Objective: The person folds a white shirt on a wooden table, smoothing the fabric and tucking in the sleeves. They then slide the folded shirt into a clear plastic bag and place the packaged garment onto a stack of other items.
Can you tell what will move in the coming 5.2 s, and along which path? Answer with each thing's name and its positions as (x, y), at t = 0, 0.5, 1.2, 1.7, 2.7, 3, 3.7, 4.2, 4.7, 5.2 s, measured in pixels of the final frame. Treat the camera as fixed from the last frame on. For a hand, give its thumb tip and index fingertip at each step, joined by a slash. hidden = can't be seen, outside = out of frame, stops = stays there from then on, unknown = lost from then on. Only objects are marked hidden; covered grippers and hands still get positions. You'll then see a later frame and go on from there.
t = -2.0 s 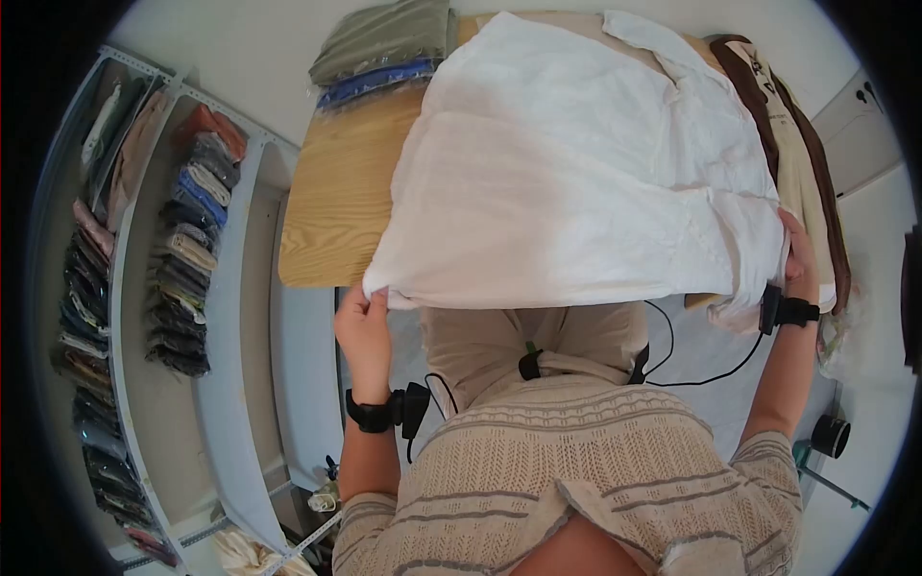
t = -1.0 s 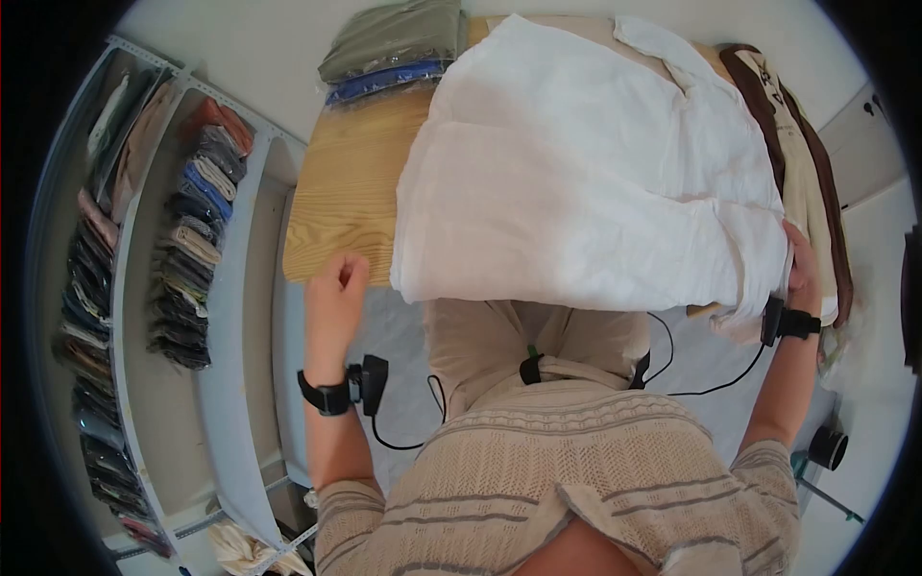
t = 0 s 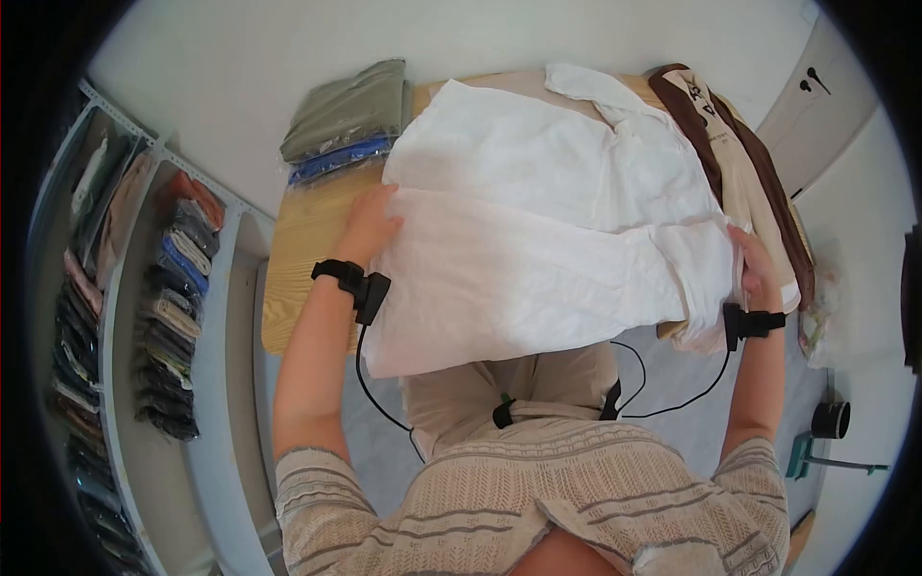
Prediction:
white shirt: (547, 230) (557, 228) (608, 231) (646, 238) (635, 231) (638, 230) (633, 231) (626, 226) (600, 210) (630, 196)
left hand: (397, 219)/(394, 188) (379, 212)/(381, 195) (671, 324)/(668, 305) (665, 206)/(686, 226) (601, 269)/(599, 239) (580, 266)/(583, 210) (497, 275)/(505, 238) (517, 289)/(540, 253) (553, 348)/(586, 300) (569, 347)/(593, 293)
right hand: (731, 224)/(717, 226) (738, 233)/(724, 233) (733, 251)/(721, 238) (761, 287)/(753, 296) (759, 275)/(759, 270) (756, 283)/(760, 278) (773, 304)/(770, 295) (783, 252)/(782, 249) (701, 161)/(707, 161) (735, 160)/(727, 157)

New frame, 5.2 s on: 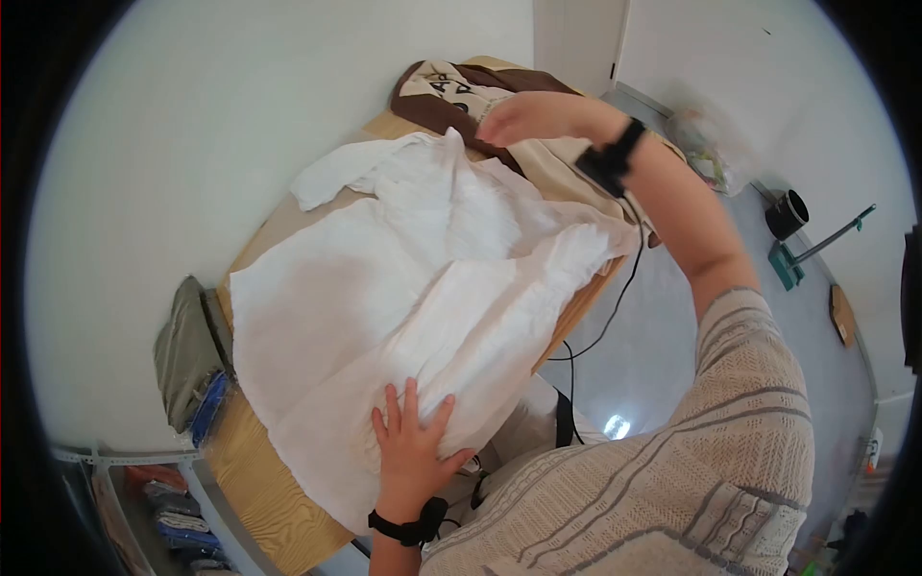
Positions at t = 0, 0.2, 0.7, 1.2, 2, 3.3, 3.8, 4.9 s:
white shirt: (411, 295) (417, 297) (434, 307) (439, 306) (404, 347) (389, 368) (385, 361) (380, 356)
left hand: (468, 455)/(451, 402) (465, 452)/(449, 403) (423, 469)/(426, 431) (390, 476)/(404, 444) (351, 465)/(354, 436) (356, 428)/(352, 430) (501, 441)/(496, 421) (425, 471)/(403, 427)
right hand: (498, 143)/(491, 144) (619, 224)/(599, 206) (627, 210)/(617, 202) (626, 220)/(617, 215) (574, 270)/(547, 255) (512, 417)/(494, 412) (453, 302)/(439, 290) (480, 387)/(448, 351)

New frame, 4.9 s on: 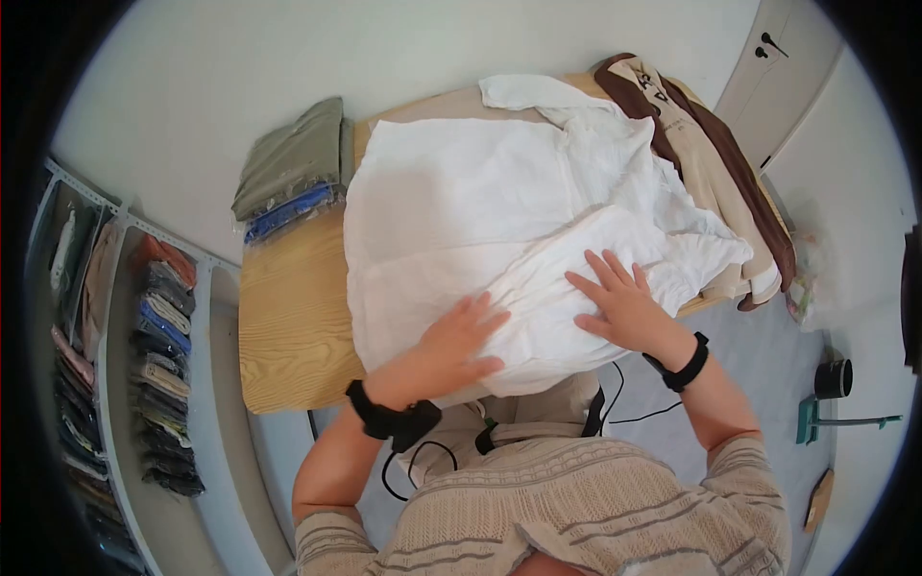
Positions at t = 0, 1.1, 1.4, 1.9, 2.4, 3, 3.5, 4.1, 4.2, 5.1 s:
white shirt: (519, 245) (500, 231) (515, 236) (518, 246) (517, 248) (522, 254) (524, 259) (532, 261) (536, 269) (560, 264)
left hand: (492, 369)/(496, 318) (372, 111)/(374, 108) (353, 128)/(354, 123) (360, 190)/(368, 181) (367, 193)/(377, 170) (369, 202)/(379, 153) (370, 198)/(370, 185) (362, 250)/(363, 241) (368, 266)/(369, 259) (350, 285)/(358, 269)
right hand: (582, 322)/(574, 277) (564, 133)/(571, 125) (579, 139)/(575, 127) (588, 136)/(582, 130) (565, 143)/(560, 132) (569, 96)/(575, 85) (581, 74)/(585, 73) (748, 210)/(741, 206) (741, 222)/(732, 221) (710, 184)/(703, 192)

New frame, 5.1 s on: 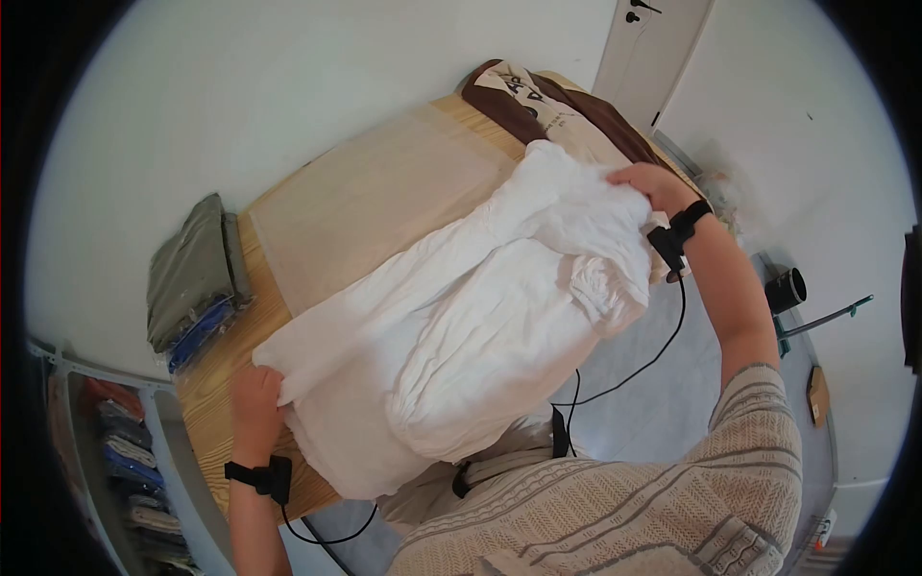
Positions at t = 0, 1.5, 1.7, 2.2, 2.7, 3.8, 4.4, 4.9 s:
white shirt: (468, 317) (504, 318) (514, 318) (502, 323) (494, 319) (485, 306) (450, 337) (419, 362)
left hand: (277, 398)/(277, 382) (563, 388)/(574, 340) (536, 343)/(529, 297) (593, 400)/(602, 346) (582, 357)/(561, 341) (373, 330)/(351, 303) (301, 368)/(286, 344) (329, 471)/(322, 452)
right hand: (605, 175)/(599, 185) (639, 267)/(626, 254) (627, 286)/(613, 266) (596, 272)/(580, 265) (565, 262)/(552, 258) (548, 163)/(557, 165) (513, 220)/(487, 193) (411, 426)/(379, 400)

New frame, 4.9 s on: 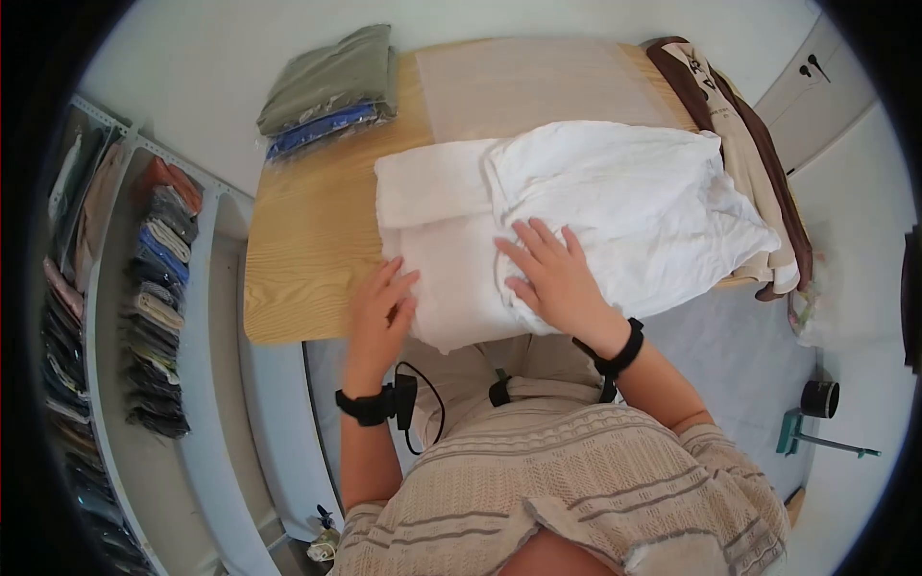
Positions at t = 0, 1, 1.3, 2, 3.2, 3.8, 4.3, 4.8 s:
white shirt: (562, 223) (545, 215) (552, 211) (555, 229) (542, 200) (541, 199) (549, 202) (536, 215)
left hand: (407, 295)/(412, 271) (374, 262)/(378, 236) (409, 351)/(413, 310) (402, 336)/(415, 312) (376, 224)/(383, 235) (377, 227)/(381, 237) (481, 293)/(478, 238) (481, 323)/(473, 263)
right hand: (518, 283)/(504, 242) (499, 297)/(489, 251) (513, 287)/(499, 252) (685, 155)/(641, 147) (564, 163)/(552, 148) (461, 268)/(448, 223) (478, 300)/(462, 248) (461, 158)/(457, 140)

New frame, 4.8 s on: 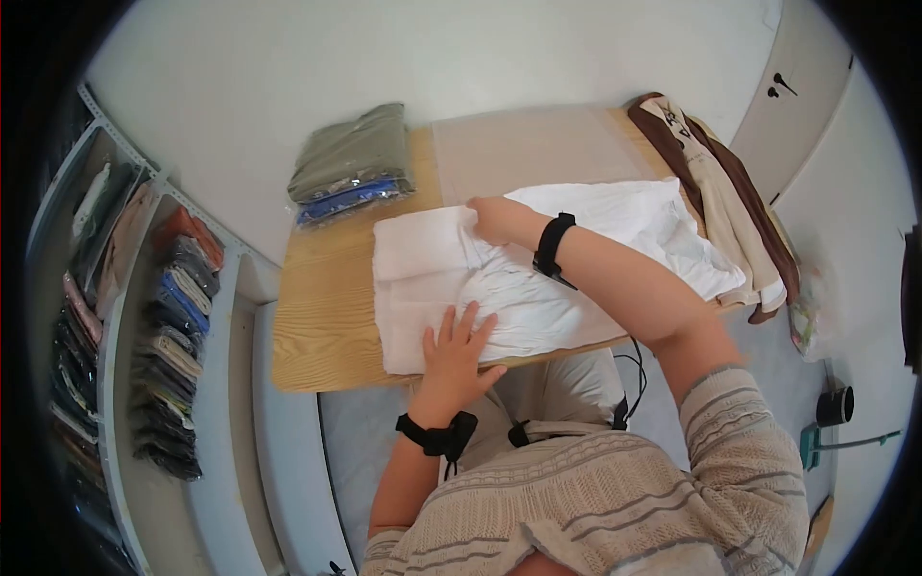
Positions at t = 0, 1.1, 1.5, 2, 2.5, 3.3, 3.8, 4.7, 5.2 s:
white shirt: (540, 274) (534, 274) (529, 271) (536, 273) (530, 276) (531, 272) (536, 275) (552, 276) (583, 269)
left hand: (499, 369)/(490, 317) (474, 352)/(443, 300) (478, 352)/(455, 297) (495, 355)/(482, 317) (496, 357)/(481, 318) unknown
right hand: (475, 228)/(470, 213) (481, 321)/(484, 291) (478, 332)/(467, 303) (467, 251)/(466, 250) (464, 215)/(462, 223) (458, 277)/(439, 250) (473, 322)/(468, 274) (460, 361)/(465, 302) (525, 279)/(498, 268)

